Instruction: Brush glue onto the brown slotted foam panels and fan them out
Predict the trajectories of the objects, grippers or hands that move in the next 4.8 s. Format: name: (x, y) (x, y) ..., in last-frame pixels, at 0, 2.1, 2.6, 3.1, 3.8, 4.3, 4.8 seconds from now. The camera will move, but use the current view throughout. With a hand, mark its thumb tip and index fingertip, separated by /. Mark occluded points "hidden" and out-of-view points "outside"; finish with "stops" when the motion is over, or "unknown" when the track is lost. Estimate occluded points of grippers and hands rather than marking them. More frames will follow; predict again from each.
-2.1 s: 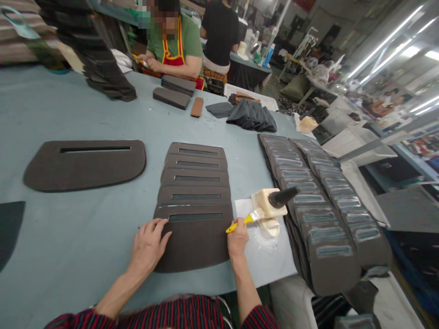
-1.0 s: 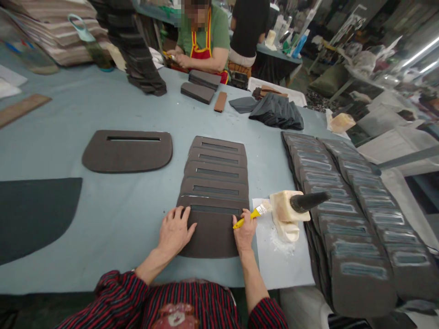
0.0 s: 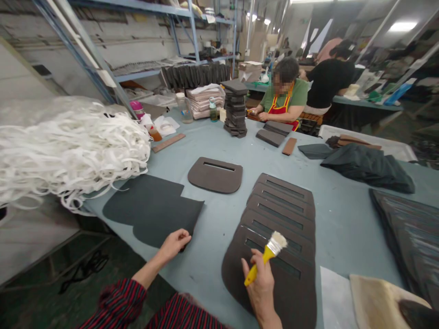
yellow-handled glue brush: (265, 258) outside outside (270, 233) (199, 150) (244, 161) (212, 164)
dark green fabric piece: (167, 220) (258, 288) stops
right hand: (246, 262)/(249, 262) outside outside unknown

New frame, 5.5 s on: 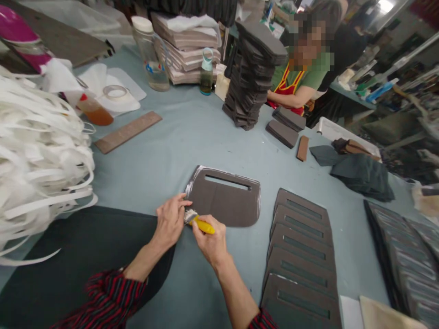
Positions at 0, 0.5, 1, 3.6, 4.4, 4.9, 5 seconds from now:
yellow-handled glue brush: (199, 222) (275, 228) (253, 197) outside outside outside outside
brown slotted foam panel: (224, 197) (224, 197) (224, 197) outside outside outside outside
left hand: (180, 210)/(184, 198) (207, 210)/(207, 200) (223, 221)/(225, 209) outside outside outside outside
right hand: (198, 223)/(197, 222) (272, 225)/(272, 225) (250, 192)/(247, 193) outside outside outside outside

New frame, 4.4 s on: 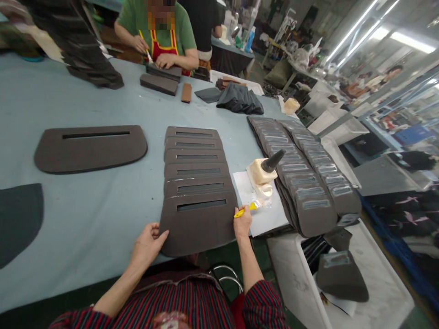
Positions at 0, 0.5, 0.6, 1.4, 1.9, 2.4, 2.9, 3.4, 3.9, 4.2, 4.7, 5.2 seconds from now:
left hand: (169, 229)/(163, 226) (169, 230)/(159, 223) (168, 229)/(157, 224) (165, 230)/(158, 226) (165, 230)/(158, 227) (166, 229)/(159, 227) (165, 229)/(159, 228) (164, 229)/(159, 228) (166, 230)/(160, 226) (166, 230)/(161, 224) (172, 224)/(173, 218) (183, 221)/(179, 208)

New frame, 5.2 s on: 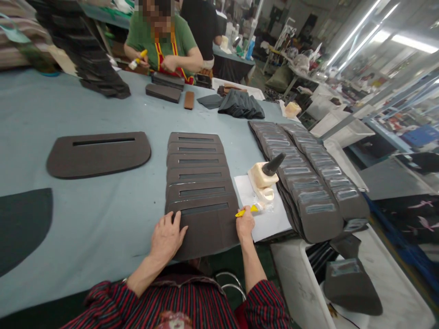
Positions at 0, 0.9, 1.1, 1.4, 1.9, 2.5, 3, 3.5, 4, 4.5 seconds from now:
yellow-handled glue brush: (249, 210) (241, 207) (242, 207) (228, 202) (213, 207) (233, 204) (239, 205) (187, 213) (185, 214) (237, 204)
left hand: (184, 225)/(180, 212) (186, 227)/(178, 210) (184, 227)/(177, 211) (176, 227)/(173, 216) stops
right hand: (241, 211)/(242, 211) (227, 208)/(231, 208) (227, 207)/(232, 206) (224, 203)/(224, 197) (215, 204)/(214, 207) (231, 201)/(230, 205) (237, 202)/(236, 204) (188, 212)/(186, 211) (192, 211)/(190, 211) (236, 202)/(235, 204)

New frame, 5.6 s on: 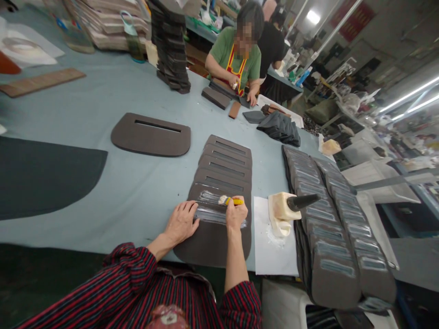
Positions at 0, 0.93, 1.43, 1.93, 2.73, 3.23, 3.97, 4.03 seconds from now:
yellow-handled glue brush: (231, 201) (266, 215) (311, 247) (308, 251) (213, 196) (238, 200) (252, 209) (245, 210)
right hand: (231, 198)/(229, 199) (270, 216)/(269, 215) (315, 245)/(311, 246) (309, 250)/(306, 248) (215, 194)/(213, 195) (237, 200)/(235, 200) (252, 209)/(250, 209) (246, 209)/(244, 209)

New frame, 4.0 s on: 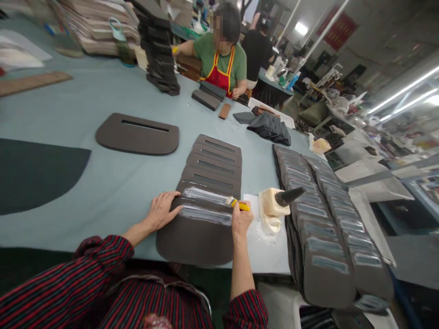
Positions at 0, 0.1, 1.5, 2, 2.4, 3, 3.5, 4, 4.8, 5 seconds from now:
yellow-handled glue brush: (237, 204) (229, 204) (227, 204) (236, 198) (199, 170) (204, 171) (221, 177) (237, 181) (231, 181) (230, 180)
left hand: (180, 207)/(180, 197) (178, 207)/(179, 199) (175, 218)/(179, 205) (177, 205)/(179, 201) (188, 184)/(191, 177) (187, 184)/(189, 176) (188, 184)/(190, 177) (191, 185)/(190, 177) (190, 185)/(190, 177) (187, 184)/(187, 176)
right hand: (237, 203)/(235, 204) (230, 203)/(229, 204) (226, 203)/(224, 204) (237, 197)/(236, 198) (202, 169)/(202, 170) (207, 170)/(206, 172) (222, 175)/(221, 178) (240, 180)/(238, 183) (230, 179)/(229, 181) (233, 179)/(232, 182)

